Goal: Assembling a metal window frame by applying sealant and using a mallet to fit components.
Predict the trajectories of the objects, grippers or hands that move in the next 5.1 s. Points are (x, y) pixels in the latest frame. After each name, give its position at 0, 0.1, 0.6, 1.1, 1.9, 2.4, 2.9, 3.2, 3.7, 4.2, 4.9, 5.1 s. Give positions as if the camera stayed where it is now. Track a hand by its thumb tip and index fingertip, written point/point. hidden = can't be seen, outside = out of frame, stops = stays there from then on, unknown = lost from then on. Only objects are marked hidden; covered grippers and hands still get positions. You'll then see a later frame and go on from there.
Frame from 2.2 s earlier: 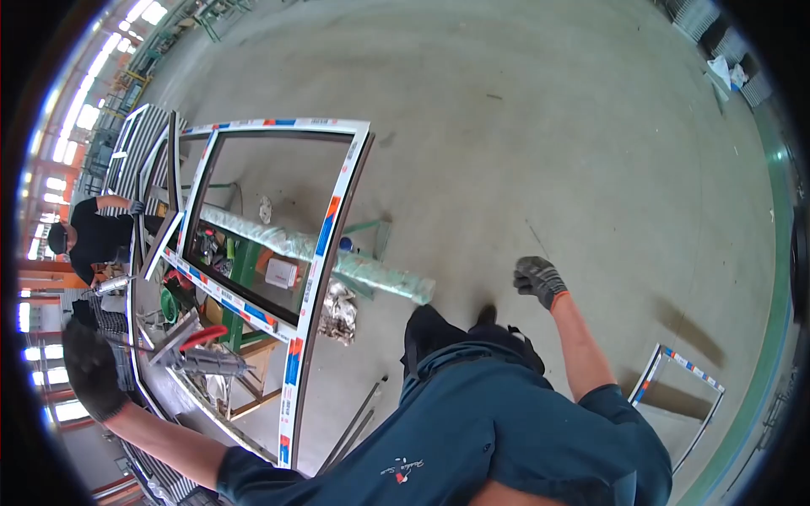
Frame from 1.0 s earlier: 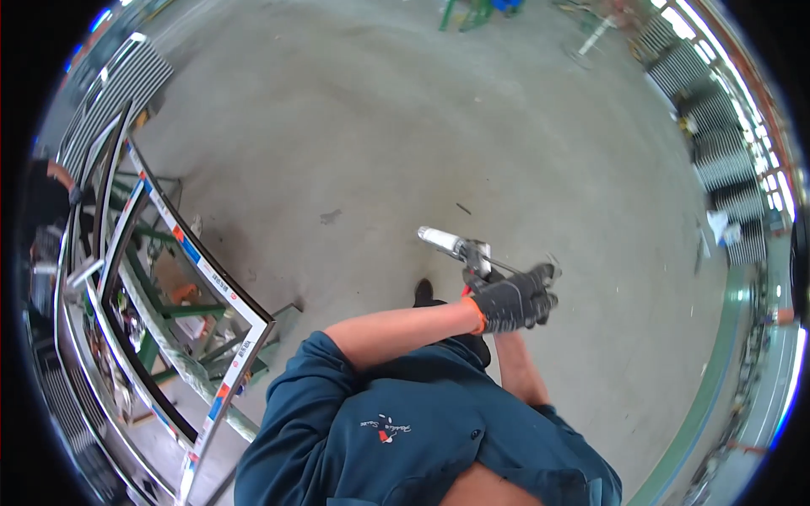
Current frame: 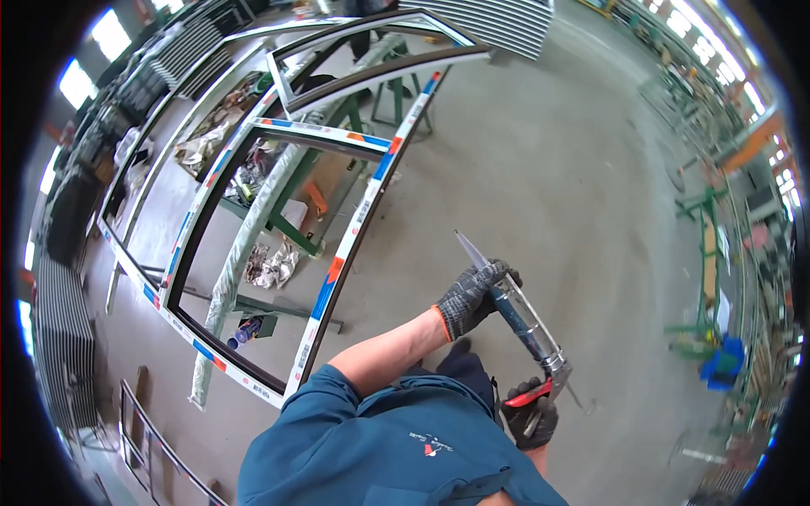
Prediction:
caulking gun with red trigger: (525, 323) (521, 290) (478, 141) (348, 32) (262, 23) (260, 26) (263, 28) (264, 32) (267, 33) (287, 38) (310, 43) (328, 38)
left hand: (502, 263)/(510, 268) (496, 228)/(502, 234) (398, 132)/(420, 135) (345, 91)/(348, 94) (351, 179)/(349, 176) (347, 190)/(342, 189) (342, 194)/(337, 192) (344, 193)/(340, 191) (336, 127)/(340, 127) (283, 80)/(298, 68) (293, 88)/(300, 79) (306, 82)/(314, 72)
right hand: (546, 403)/(536, 380) (546, 365)/(536, 344) (525, 183)/(509, 170) (395, 33)/(389, 33) (271, 19)/(273, 18) (272, 19)/(275, 20) (273, 19)/(281, 16) (275, 19)/(279, 16) (284, 14)/(287, 14) (303, 14)/(307, 16) (330, 18)/(335, 18) (350, 14)/(352, 13)

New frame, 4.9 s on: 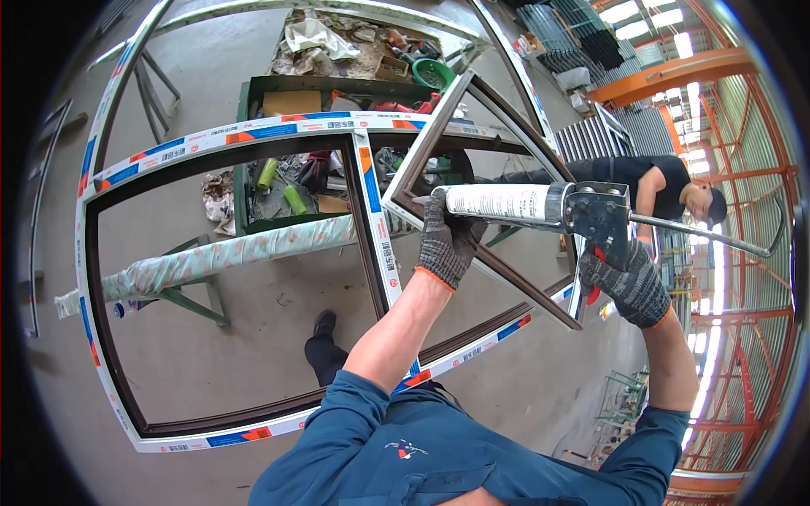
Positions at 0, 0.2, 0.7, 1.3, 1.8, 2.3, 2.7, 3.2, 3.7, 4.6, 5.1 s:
caulking gun with red trigger: (529, 206) (542, 229) (582, 314) (608, 361) (618, 364) (608, 354) (524, 300) (288, 328) (155, 272) (187, 228) (212, 232)
left hand: (437, 187)/(456, 186) (455, 204)/(475, 203) (534, 276)/(544, 284) (582, 324)/(584, 333) (592, 334)/(594, 343) (600, 355)/(596, 355) (572, 338)/(552, 303) (317, 340)/(313, 330) (138, 337)/(156, 295) (169, 242)/(174, 231) (195, 239)/(197, 237)
right hand: (588, 263)/(587, 260) (596, 286)/(597, 277) (608, 363)/(613, 351) (619, 394)/(620, 392) (631, 392)/(629, 394) (624, 397)/(615, 387) (546, 340)/(536, 309) (400, 369)/(387, 342) (369, 330)/(368, 323) (370, 334)/(372, 330) (375, 340)/(376, 335)

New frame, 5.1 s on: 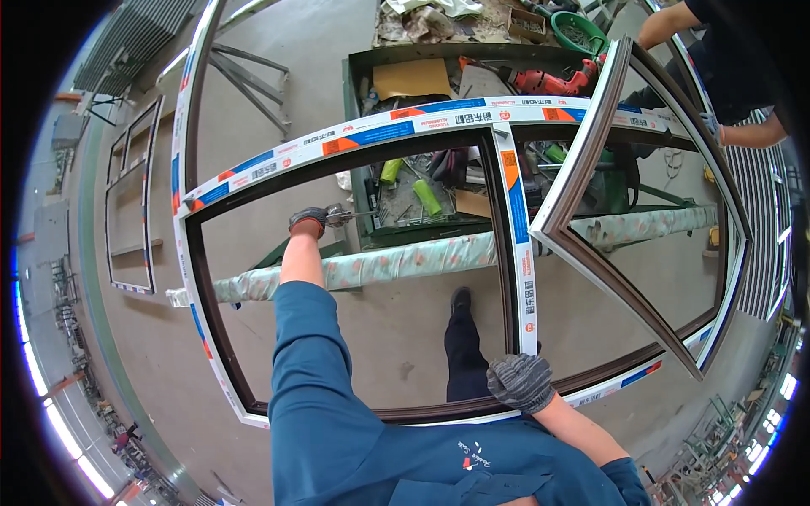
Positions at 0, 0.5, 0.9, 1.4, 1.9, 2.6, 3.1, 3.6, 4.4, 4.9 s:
small brown and white window sash: (658, 190) (658, 190) (658, 190) (658, 190) (651, 228) (672, 257) (681, 262) (702, 267) (711, 245) (728, 210)
left hand: (319, 224)/(322, 221) (329, 216)/(331, 219) (351, 205)/(355, 205) (320, 231)/(321, 225) (488, 124)/(494, 127) (559, 235)/(582, 236) (625, 255)/(645, 238) (647, 317)/(673, 282) (659, 327)/(658, 265) (732, 284)/(743, 275)
right hand: (496, 373)/(497, 369) (485, 380)/(490, 377) (489, 377)/(495, 372) (609, 325)/(583, 309) (634, 306)/(634, 299) (702, 365)/(704, 364) (725, 388)/(730, 369) (735, 391)/(743, 364) (763, 394)/(772, 358) (776, 363)/(778, 338)

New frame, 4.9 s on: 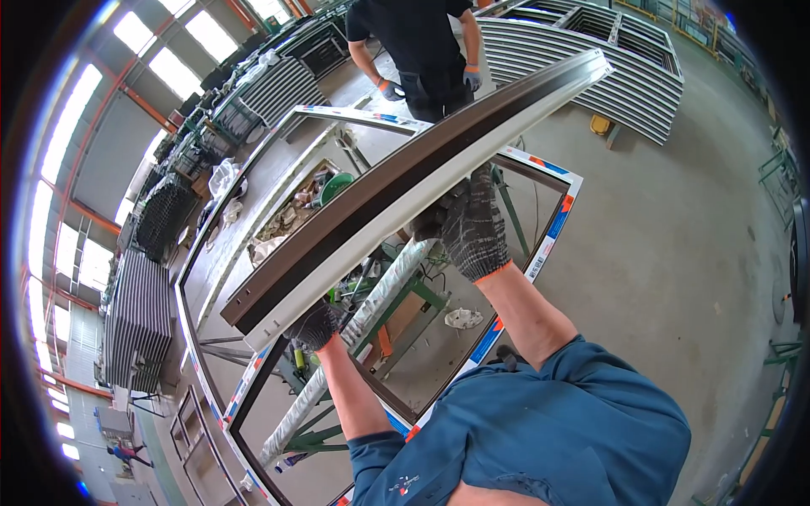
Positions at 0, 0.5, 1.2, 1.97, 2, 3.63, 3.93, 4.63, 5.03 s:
small brown and white window sash: (405, 183) (394, 177) (390, 174) (371, 161) (372, 162) (404, 264) (397, 261) (411, 249) (413, 257)
left hand: (309, 277)/(287, 279) (308, 281)/(286, 287) (293, 295)/(282, 304) (258, 295)/(238, 315) (252, 294)/(230, 317) (273, 355)/(265, 363) (282, 353)/(257, 362) (286, 331)/(262, 337) (292, 326)/(267, 332)
right hand: (481, 156)/(431, 170) (461, 142)/(419, 166) (507, 177)/(513, 181) (509, 52)/(521, 60) (507, 51)/(519, 58) (495, 108)/(497, 101) (491, 112)/(492, 105) (500, 88)/(501, 81) (497, 93)/(500, 86)

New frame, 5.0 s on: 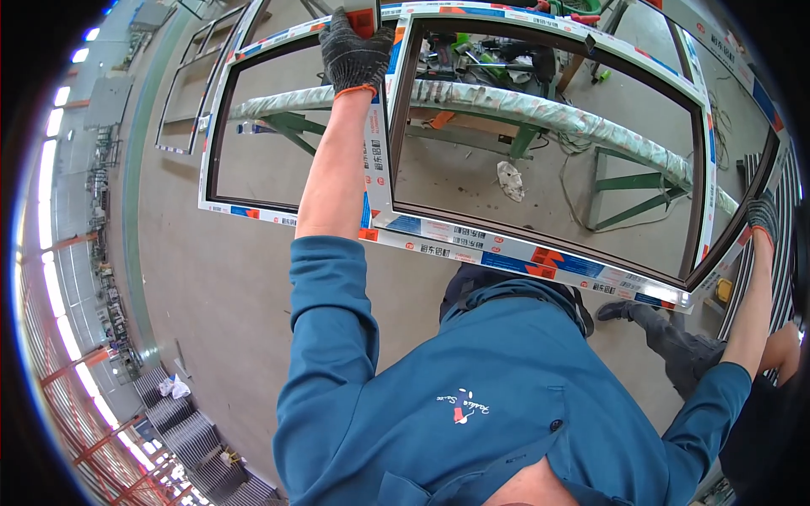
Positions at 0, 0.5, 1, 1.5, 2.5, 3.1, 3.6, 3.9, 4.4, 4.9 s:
small brown and white window sash: (563, 120) (549, 125) (567, 122) (557, 121) (564, 139) (582, 169) (555, 158) (543, 151) (567, 160) (581, 147)
left hand: (391, 30)/(356, 13) (378, 39)/(331, 21) (396, 38)/(357, 18) (409, 45)/(381, 24) (422, 75)/(405, 58) (403, 89)/(368, 77) (402, 151)/(381, 141) (400, 155)/(369, 148) (393, 150)/(378, 137) (432, 115)/(412, 86)
right hand: (754, 194)/(761, 198) (745, 185)/(751, 190) (747, 194)/(751, 195) (738, 184)/(740, 183) (702, 188)/(712, 192) (697, 232)/(686, 251) (706, 238)/(700, 242) (702, 221)/(689, 231) (698, 235)/(681, 244) (698, 239)/(680, 247)

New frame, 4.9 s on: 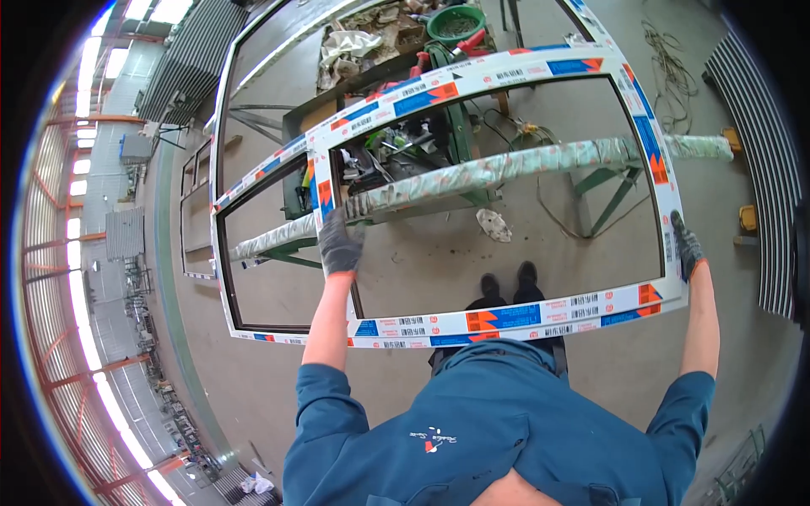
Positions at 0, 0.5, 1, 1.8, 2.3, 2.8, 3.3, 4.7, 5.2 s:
small brown and white window sash: (500, 196) (502, 209) (503, 221) (502, 220) (506, 222) (497, 215) (507, 203) (576, 190) (546, 182)
mallet with metal handle: hidden hidden hidden hidden hidden hidden (382, 190) (725, 257) (725, 209)
left hand: (365, 227)/(341, 209) (426, 153)/(422, 151) (425, 176)/(433, 171) (402, 130)/(397, 124) (379, 118)/(391, 109) (366, 142)/(377, 129) (335, 190)/(358, 182) (655, 162)/(636, 149) (600, 110)/(587, 130)
right hand: (675, 212)/(663, 228) (688, 231)/(683, 250) (695, 231)/(684, 248) (693, 234)/(685, 253) (696, 234)/(686, 251) (689, 225)/(680, 245) (671, 207)/(673, 223) (720, 289)/(714, 298) (736, 241)/(735, 243)

